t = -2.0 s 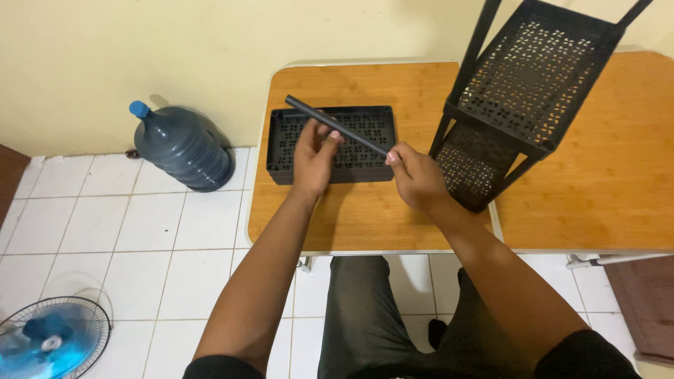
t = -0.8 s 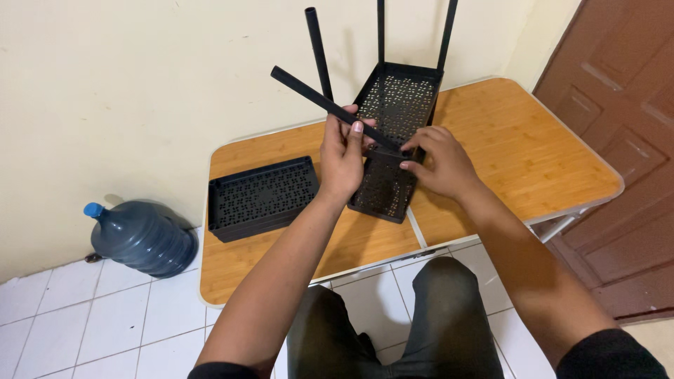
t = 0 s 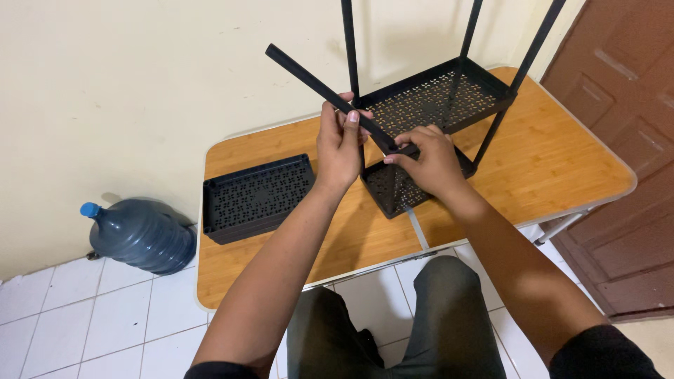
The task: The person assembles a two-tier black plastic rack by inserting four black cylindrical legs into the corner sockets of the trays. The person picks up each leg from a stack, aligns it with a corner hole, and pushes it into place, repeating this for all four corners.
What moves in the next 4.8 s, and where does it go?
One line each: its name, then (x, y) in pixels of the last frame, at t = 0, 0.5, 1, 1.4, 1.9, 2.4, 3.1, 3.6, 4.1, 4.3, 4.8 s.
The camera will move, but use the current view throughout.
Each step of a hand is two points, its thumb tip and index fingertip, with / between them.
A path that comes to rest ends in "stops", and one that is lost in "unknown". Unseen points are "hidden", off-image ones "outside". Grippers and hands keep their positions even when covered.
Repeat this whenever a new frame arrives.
black cylindrical leg: (331, 97) (337, 87) (365, 70) (375, 69) (372, 74) (371, 74) (367, 71) (373, 71) (370, 76) stops
left hand: (354, 112)/(351, 96) (359, 107)/(356, 90) (377, 105)/(377, 76) (378, 110)/(381, 91) (377, 112)/(380, 96) (378, 113)/(383, 98) (375, 110)/(380, 99) (378, 114)/(385, 102) (394, 121)/(387, 92) (403, 115)/(386, 100) (399, 104)/(379, 109)
right hand: (385, 163)/(398, 145) (380, 157)/(393, 138) (377, 147)/(375, 138) (376, 152)/(375, 140) (376, 151)/(382, 142) (375, 153)/(385, 144) (379, 143)/(382, 141) (378, 145)/(376, 139) (384, 147)/(387, 142) (384, 147)/(382, 139) (383, 147)/(374, 133)

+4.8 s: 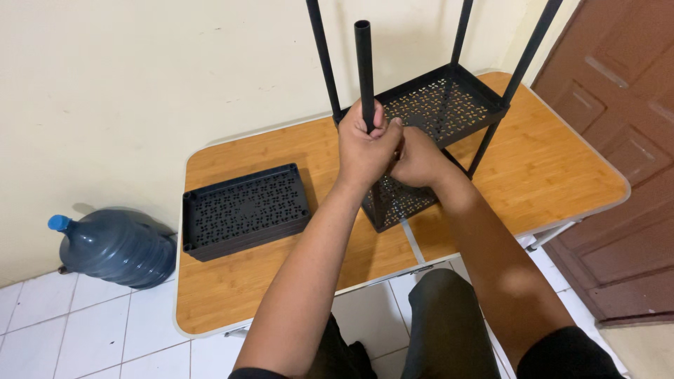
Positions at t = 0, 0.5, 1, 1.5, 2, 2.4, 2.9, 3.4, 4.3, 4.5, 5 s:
left hand: (399, 120)/(379, 126) (391, 119)/(368, 125) (392, 117)/(373, 126) (393, 117)/(370, 124) (391, 124)/(369, 127) (391, 126)/(367, 127) (394, 117)/(370, 125) (383, 99)/(385, 91) (394, 108)/(366, 123) stops
right hand: (381, 164)/(372, 149) (370, 165)/(372, 148) (384, 157)/(379, 147) (380, 159)/(369, 145) (380, 158)/(369, 146) (379, 160)/(370, 152) (374, 157)/(365, 139) (372, 157)/(362, 146) (371, 162)/(358, 134) (368, 166)/(362, 148) (369, 159)/(368, 154)

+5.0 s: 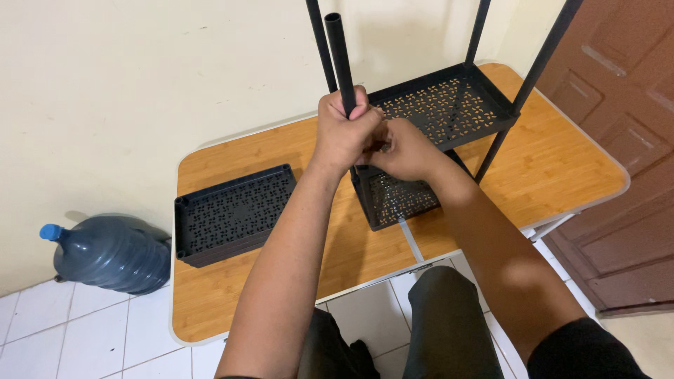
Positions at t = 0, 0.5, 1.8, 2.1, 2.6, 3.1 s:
left hand: (381, 107)/(354, 119) (377, 104)/(354, 120) (391, 92)/(367, 117) (388, 99)/(361, 118) (383, 107)/(358, 120) (382, 110)/(355, 120)

